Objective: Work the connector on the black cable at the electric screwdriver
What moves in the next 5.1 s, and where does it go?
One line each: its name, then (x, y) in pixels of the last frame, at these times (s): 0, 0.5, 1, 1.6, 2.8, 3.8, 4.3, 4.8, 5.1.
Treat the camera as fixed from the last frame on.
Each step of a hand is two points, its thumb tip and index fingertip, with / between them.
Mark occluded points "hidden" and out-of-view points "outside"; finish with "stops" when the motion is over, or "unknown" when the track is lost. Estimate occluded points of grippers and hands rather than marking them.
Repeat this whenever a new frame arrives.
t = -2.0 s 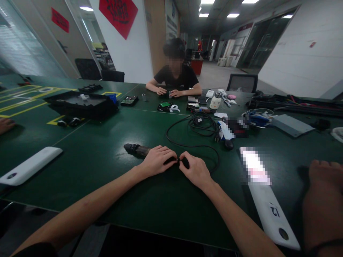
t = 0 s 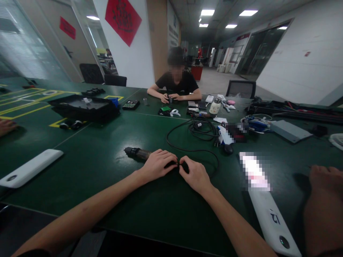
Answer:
black electric screwdriver: (147, 156) (147, 156) (147, 156) (147, 155) (111, 133) (137, 143) (151, 155) (147, 154) (148, 154)
black cable with connector: (194, 150) (194, 151) (194, 151) (193, 151) (163, 138) (184, 140) (193, 150) stops
left hand: (176, 166)/(177, 162) (176, 167)/(178, 163) (176, 165)/(176, 162) (174, 166)/(177, 163) (137, 137)/(137, 134) (141, 136)/(143, 138) (152, 147)/(152, 149) (173, 165)/(175, 159) (175, 165)/(173, 162)

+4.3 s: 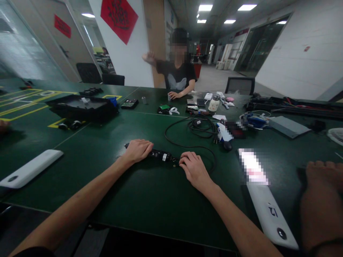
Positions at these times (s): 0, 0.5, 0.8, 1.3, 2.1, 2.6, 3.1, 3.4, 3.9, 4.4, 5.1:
left hand: (152, 145)/(151, 147) (173, 162)/(174, 156) (175, 162)/(172, 159) (172, 162)/(175, 158) (175, 165)/(176, 161) stops

